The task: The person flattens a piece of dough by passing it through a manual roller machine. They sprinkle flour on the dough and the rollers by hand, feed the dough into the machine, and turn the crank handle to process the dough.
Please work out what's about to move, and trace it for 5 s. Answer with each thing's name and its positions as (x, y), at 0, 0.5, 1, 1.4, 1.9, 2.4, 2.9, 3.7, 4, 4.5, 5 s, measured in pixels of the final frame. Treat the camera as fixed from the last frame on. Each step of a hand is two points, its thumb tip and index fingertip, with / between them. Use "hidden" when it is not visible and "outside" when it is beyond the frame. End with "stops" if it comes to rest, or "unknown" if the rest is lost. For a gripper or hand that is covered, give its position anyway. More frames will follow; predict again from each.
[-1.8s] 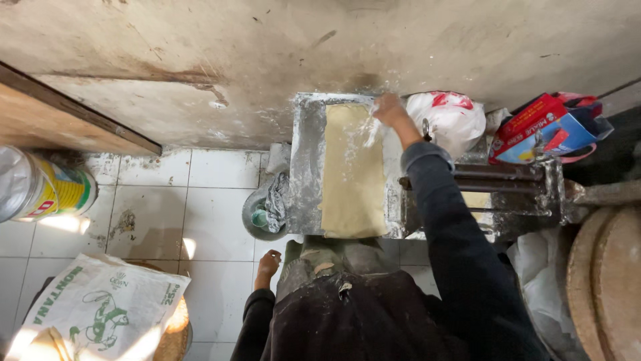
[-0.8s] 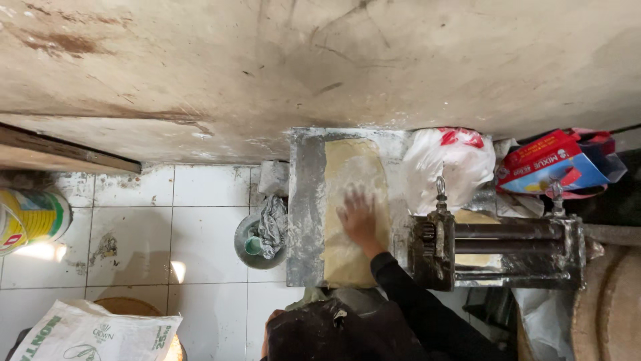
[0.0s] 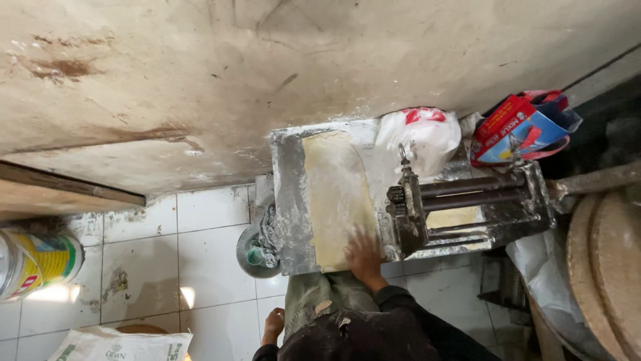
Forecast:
small pale yellow dough sheet: (453, 218) (453, 218) (453, 218) (465, 217) (458, 222) (444, 232) (465, 248) (509, 169) (491, 163) (492, 220) (451, 221)
metal crank handle of the roller machine: hidden hidden hidden hidden (500, 233) (500, 233) (500, 233) (511, 226) (556, 242) (604, 184) (530, 136)
left hand: (290, 299)/(289, 298) (325, 306)/(321, 305) (436, 300)/(432, 294) (461, 216)/(447, 201) (461, 216)/(464, 211) (449, 238)/(444, 237) (473, 249)/(464, 250) (513, 168)/(507, 159) (493, 167)/(489, 156) (515, 258)/(510, 240) (439, 221)/(429, 212)
right hand: (342, 249)/(343, 230) (339, 280)/(330, 266) (477, 303)/(484, 286) (464, 301)/(463, 287) (480, 230)/(485, 225) (467, 239)/(455, 227) (504, 259)/(493, 245) (540, 229)/(541, 223) (578, 241)/(589, 236) (632, 155)/outside (551, 135)/(545, 129)

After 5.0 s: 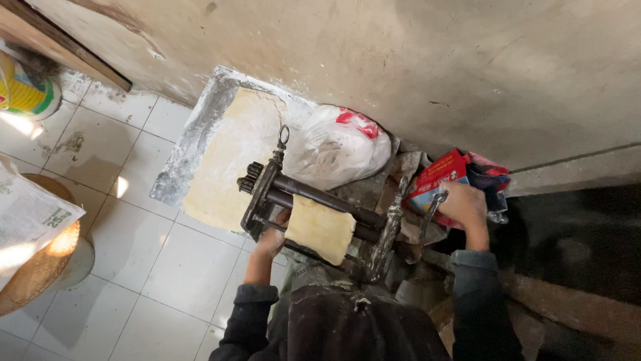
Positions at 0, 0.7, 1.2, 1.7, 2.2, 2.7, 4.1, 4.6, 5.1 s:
metal crank handle of the roller machine: (465, 204) (433, 240) (431, 231) (413, 279) (481, 314) (425, 244) (494, 291) (414, 310) (493, 249)
left hand: (295, 219)/(299, 208) (311, 190)/(321, 195) (316, 225)/(322, 214) (325, 213)/(332, 204) (315, 245)/(319, 235) (324, 243)/(327, 234) (308, 221)/(310, 220) (306, 221)/(309, 220) (306, 228)/(309, 225)
right hand: (441, 199)/(442, 191) (415, 231)/(413, 227) (414, 220)/(415, 218) (392, 266)/(406, 267) (470, 273)/(470, 288) (413, 226)/(416, 230) (473, 249)/(472, 266) (390, 291)/(402, 296) (486, 218)/(477, 233)

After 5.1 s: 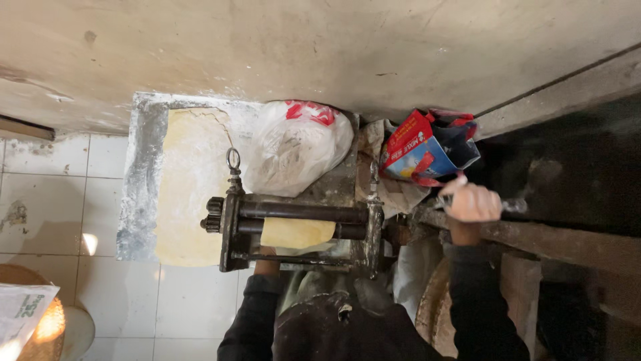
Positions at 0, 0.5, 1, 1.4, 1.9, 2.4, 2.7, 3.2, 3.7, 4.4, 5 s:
small pale yellow dough sheet: (296, 235) (304, 236) (306, 248) (314, 247) (308, 256) (321, 273) (324, 295) (217, 328) (88, 186) (179, 215) (171, 207)
metal crank handle of the roller machine: (477, 204) (428, 276) (456, 175) (417, 265) (467, 173) (407, 247) (407, 247) (407, 247) hidden hidden hidden
left hand: (289, 241)/(291, 237) (288, 254)/(289, 246) (294, 254)/(293, 242) (318, 245)/(317, 228) (307, 278)/(309, 265) (327, 272)/(332, 260) (332, 295)/(340, 280) (173, 332)/(192, 312) (58, 216)/(81, 207) (167, 228)/(164, 227) (153, 202)/(153, 200)
right hand: (462, 182)/(458, 200) (403, 279)/(418, 279) (434, 170)/(434, 176) (395, 269)/(412, 266) (439, 176)/(446, 181) (387, 277)/(395, 269) (349, 317)/(343, 291) (233, 320)/(230, 313) (113, 216)/(123, 206) (196, 227)/(202, 223) (189, 211)/(198, 203)

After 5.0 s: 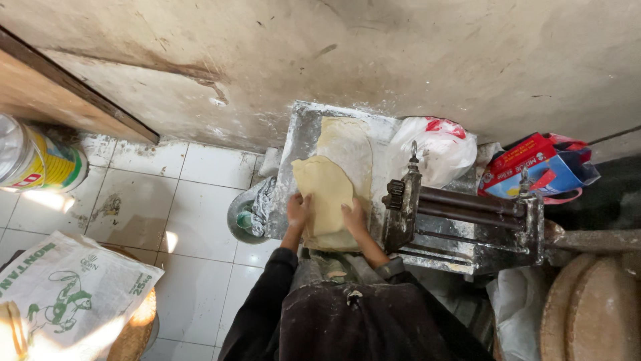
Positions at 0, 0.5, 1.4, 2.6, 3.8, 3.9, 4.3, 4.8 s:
small pale yellow dough sheet: (324, 197) (321, 194) (323, 190) (326, 218) (518, 182) (509, 186) (471, 233) (442, 233)
metal crank handle of the roller machine: hidden hidden hidden hidden (545, 295) (561, 297) (624, 216) (525, 204)
left hand: (311, 191)/(308, 190) (304, 183)/(297, 182) (331, 210)/(323, 190) (314, 216)/(328, 211) (521, 182)/(524, 175) (514, 192)/(518, 185) (470, 262)/(476, 257) (415, 224)/(411, 217)
right hand: (342, 201)/(346, 196) (337, 195)/(343, 188) (334, 215)/(337, 195) (336, 227)/(336, 224) (539, 286)/(553, 286) (565, 286)/(573, 287) (634, 188)/(634, 201) (521, 201)/(519, 202)

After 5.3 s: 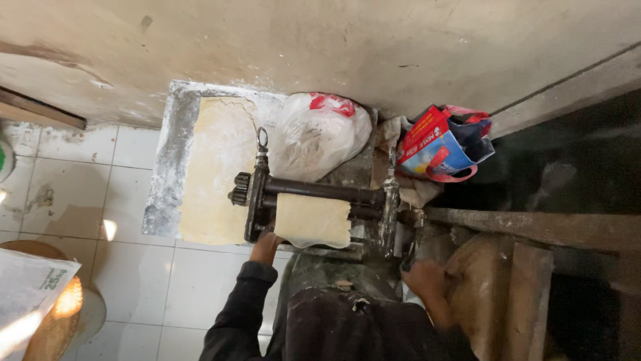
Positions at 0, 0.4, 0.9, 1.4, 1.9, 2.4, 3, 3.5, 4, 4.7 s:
small pale yellow dough sheet: (312, 221) (306, 227) (313, 238) (306, 229) (310, 220) (304, 221) (309, 210) (311, 227) (302, 236) (302, 239)
metal crank handle of the roller machine: (426, 273) (482, 213) (429, 264) (490, 210) (423, 200) (481, 263) (421, 216) (497, 229) (422, 187) (503, 233)
left hand: (278, 237)/(288, 229) (289, 230)/(293, 227) (297, 228)/(299, 222) (299, 231)/(300, 222) (312, 239)/(314, 228) (318, 234)/(317, 220) (316, 227)/(314, 216) (305, 225)/(322, 219) (280, 244)/(302, 237) (277, 247)/(295, 244)
right hand: (396, 263)/(418, 267) (464, 186)/(463, 200) (404, 243)/(407, 245) (475, 187)/(476, 192) (394, 204)/(404, 207) (453, 244)/(465, 253) (402, 215)/(411, 219) (483, 199)/(478, 221) (408, 188)/(414, 190) (487, 200)/(484, 221)

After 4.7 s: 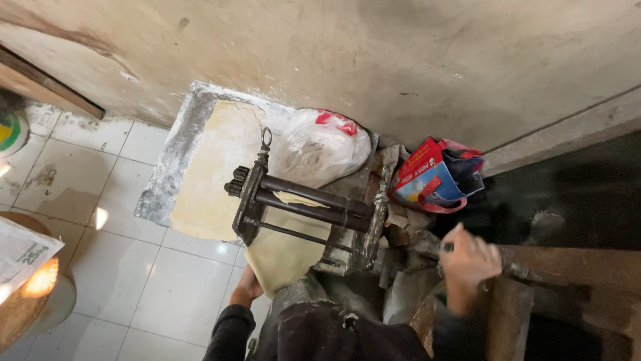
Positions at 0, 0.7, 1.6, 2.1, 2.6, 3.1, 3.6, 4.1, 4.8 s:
small pale yellow dough sheet: (286, 247) (284, 250) (167, 267) (105, 243) (219, 165) (230, 161) (235, 156) (235, 160) (217, 170)
metal crank handle of the roller machine: (474, 258) (405, 289) hidden hidden hidden hidden hidden hidden hidden
left hand: (261, 250)/(280, 250) (240, 256)/(269, 254) (134, 249)/(152, 230) (53, 231)/(84, 220) (205, 162)/(198, 149) (225, 153)/(205, 142) (223, 133)/(218, 132) (214, 134)/(211, 134) (198, 170)/(192, 171)
right hand: (462, 226)/(457, 245) (377, 283)/(392, 277) (196, 283)/(187, 266) (147, 248)/(149, 219) (244, 133)/(245, 117) (308, 138)/(307, 133) (294, 177)/(294, 170) (303, 139)/(309, 137) (240, 128)/(245, 120)

